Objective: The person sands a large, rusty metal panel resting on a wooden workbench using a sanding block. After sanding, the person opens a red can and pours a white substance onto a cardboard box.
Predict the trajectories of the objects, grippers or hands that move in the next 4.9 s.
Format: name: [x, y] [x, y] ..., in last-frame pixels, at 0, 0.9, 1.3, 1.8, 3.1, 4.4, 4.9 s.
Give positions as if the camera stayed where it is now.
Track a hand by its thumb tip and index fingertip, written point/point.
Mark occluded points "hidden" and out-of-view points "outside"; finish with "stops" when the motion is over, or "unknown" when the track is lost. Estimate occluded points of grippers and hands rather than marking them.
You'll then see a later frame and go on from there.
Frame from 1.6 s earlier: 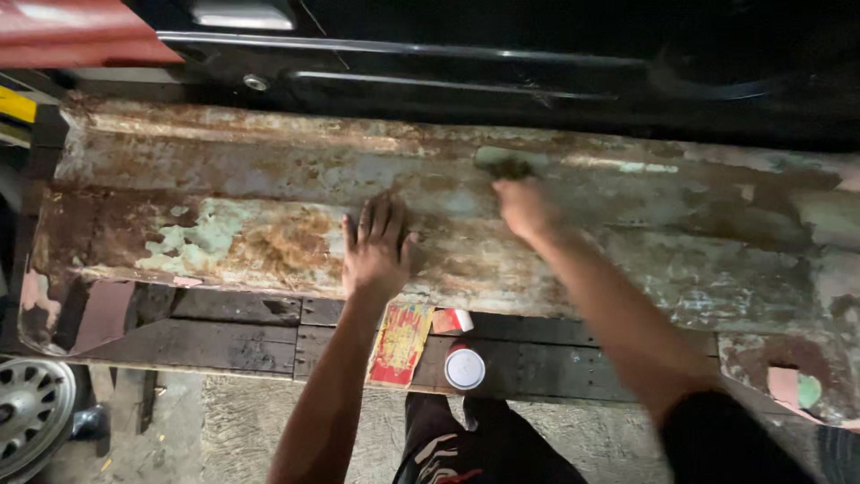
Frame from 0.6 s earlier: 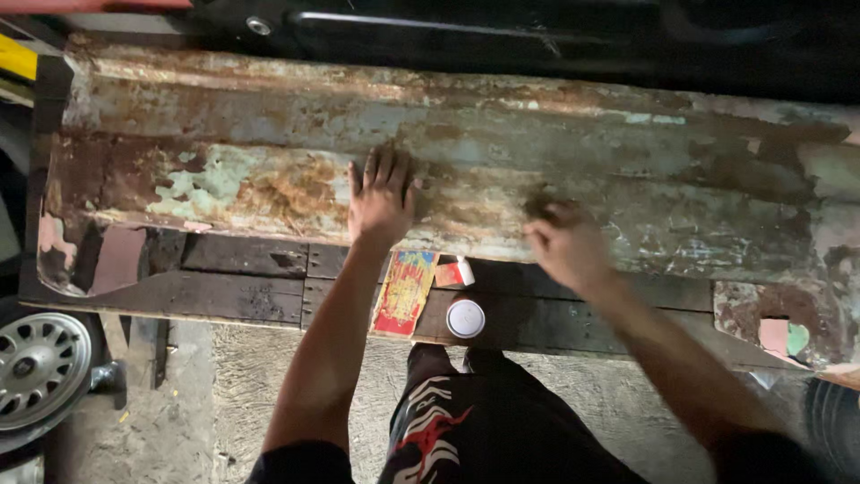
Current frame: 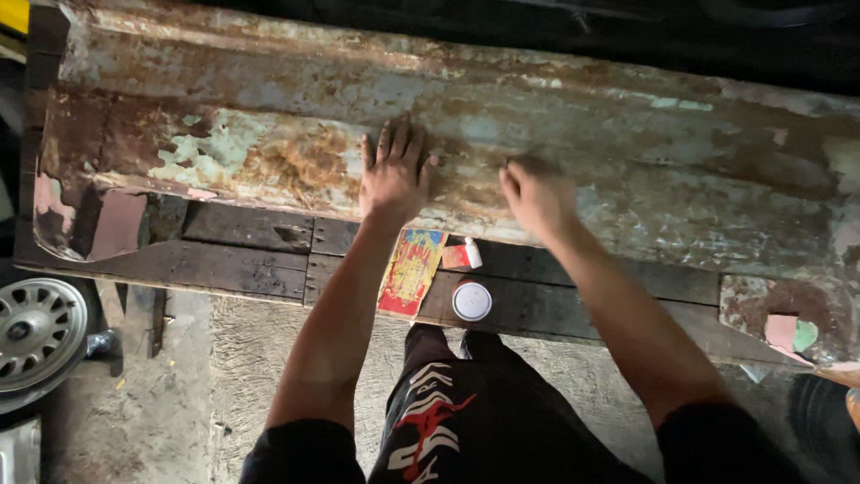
grey-green sanding block: [536, 172] [525, 166] [510, 181] [507, 170] [513, 196] [520, 187] [511, 178]
right hand: [498, 174]/[511, 182] [501, 192]/[507, 190] [492, 211]/[498, 207] [483, 192]/[489, 187] [494, 222]/[494, 210] [504, 220]/[508, 210] [492, 205]/[495, 193]

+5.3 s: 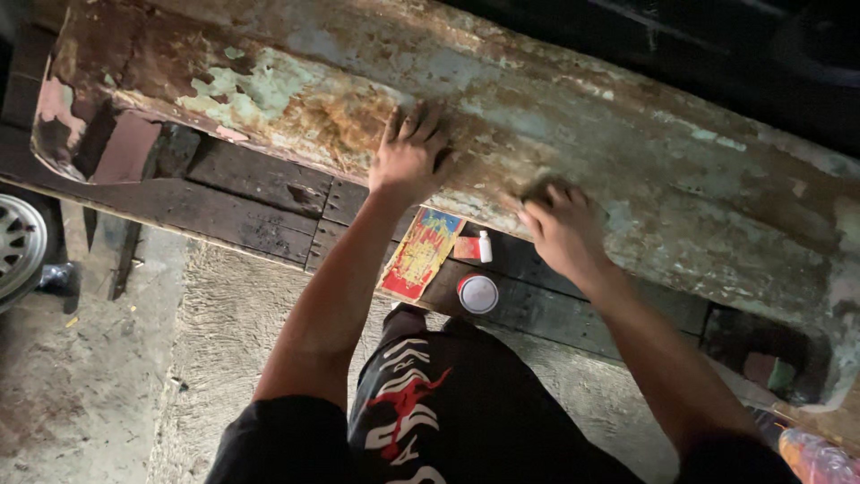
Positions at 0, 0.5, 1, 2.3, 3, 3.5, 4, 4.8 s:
grey-green sanding block: [547, 194] [549, 177] [519, 206] [510, 152] [489, 191] [489, 198] [494, 200] [486, 170]
left hand: [455, 158]/[447, 127] [457, 158]/[449, 126] [449, 153]/[450, 113] [421, 152]/[417, 105] [408, 145]/[417, 104] [410, 149]/[419, 113] stops
right hand: [521, 214]/[524, 204] [528, 215]/[535, 202] [495, 228]/[483, 206] [490, 180]/[492, 183] [467, 221]/[455, 200] [455, 227]/[451, 201] [465, 225]/[458, 203] [466, 204]/[461, 186]

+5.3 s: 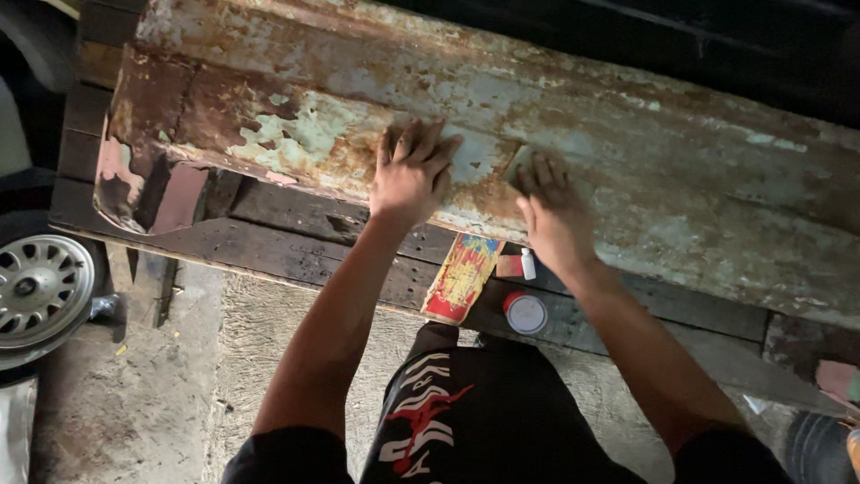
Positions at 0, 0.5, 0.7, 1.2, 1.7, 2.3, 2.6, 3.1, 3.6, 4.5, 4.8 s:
grey-green sanding block: [535, 171] [575, 161] [556, 170] [528, 201] [519, 205] [510, 166] [521, 231] [530, 147] [544, 148] [516, 195] [539, 158]
left hand: [447, 173]/[458, 139] [446, 174]/[458, 139] [446, 170]/[458, 135] [442, 164]/[446, 125] [437, 164]/[436, 126] stops
right hand: [523, 193]/[533, 162] [552, 193]/[557, 158] [534, 202]/[532, 196] [514, 226]/[508, 203] [507, 240]/[506, 204] [488, 196]/[494, 159] [504, 262]/[504, 220] [510, 178]/[514, 146] [522, 171]/[532, 142] [499, 220]/[503, 192] [518, 178]/[525, 164]

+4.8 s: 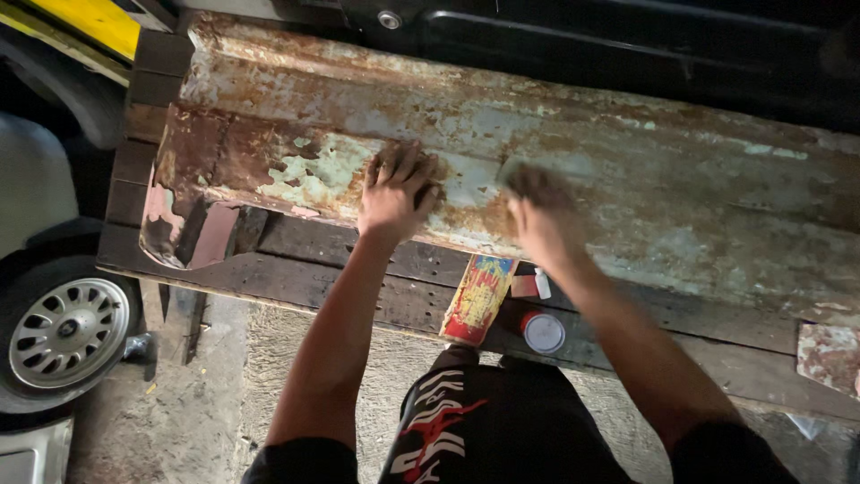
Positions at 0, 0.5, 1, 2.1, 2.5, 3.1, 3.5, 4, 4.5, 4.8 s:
grey-green sanding block: [529, 181] [526, 214] [524, 240] [521, 205] [538, 177] [547, 179] [548, 242] [552, 228] [539, 244] [562, 251]
right hand: [511, 201]/[517, 187] [508, 235]/[518, 213] [507, 267]/[515, 243] [507, 230]/[509, 198] [524, 201]/[523, 173] [534, 202]/[537, 175] [530, 265]/[529, 232] [539, 262]/[542, 222] [530, 279]/[521, 243] [549, 289]/[543, 250]

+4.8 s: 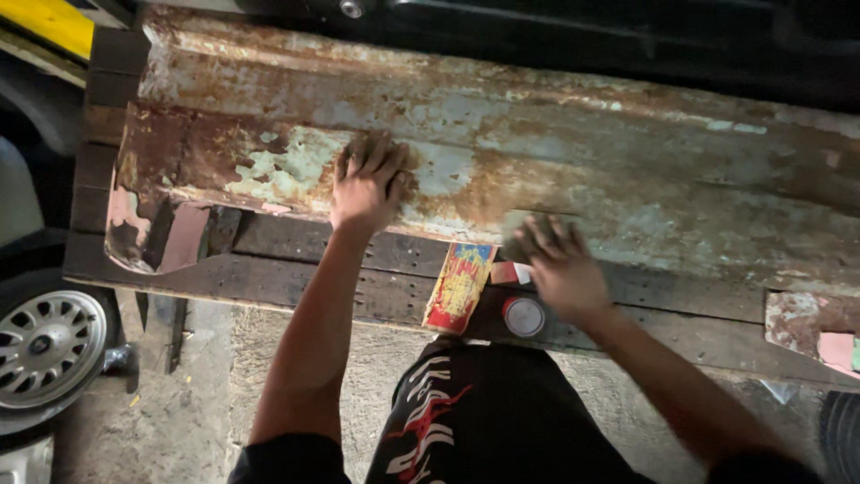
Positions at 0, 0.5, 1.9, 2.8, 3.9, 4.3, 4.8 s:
grey-green sanding block: [539, 234] [573, 226] [557, 232] [527, 200] [526, 196] [535, 163] [533, 209]
left hand: [401, 177]/[404, 145] [399, 178]/[398, 146] [419, 174]/[408, 149] [426, 176]/[427, 147] stops
right hand: [529, 272]/[521, 234] [556, 253]/[555, 216] [550, 263]/[556, 258] [516, 228]/[524, 215] [515, 227]/[527, 218] [522, 188]/[535, 180] [523, 238]/[523, 201]

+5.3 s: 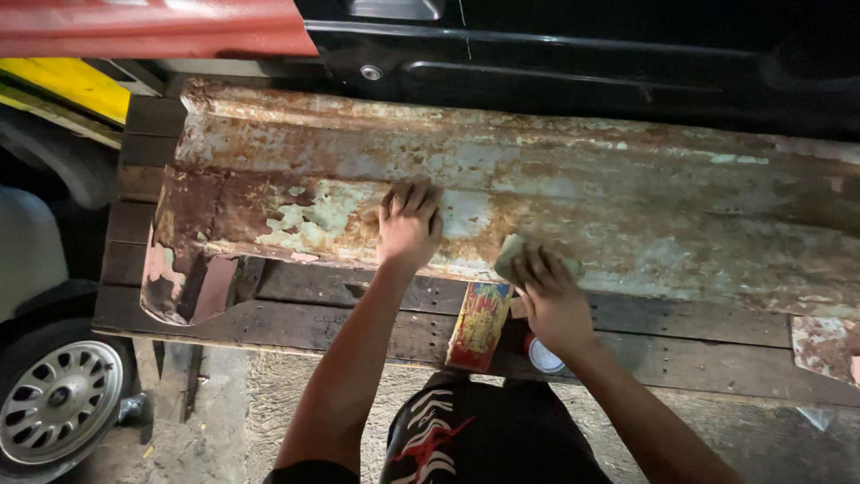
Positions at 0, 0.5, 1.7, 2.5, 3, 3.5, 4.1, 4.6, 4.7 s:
grey-green sanding block: [531, 261] [521, 211] [516, 198] [517, 245] [554, 243] [645, 231] [686, 260] [669, 262] [669, 255]
left hand: [436, 216]/[438, 188] [436, 216]/[440, 190] [437, 215]/[438, 188] [437, 214]/[437, 189] [434, 215]/[436, 188] [438, 218]/[440, 192] [462, 234]/[451, 198] [502, 227]/[493, 198] [503, 226]/[494, 196]
right hand: [520, 289]/[518, 254] [502, 229]/[509, 211] [504, 221]/[511, 201] [511, 269]/[510, 237] [537, 268]/[543, 232] [624, 257]/[631, 229] [668, 280]/[661, 255] [667, 294]/[666, 263] [670, 287]/[666, 257]

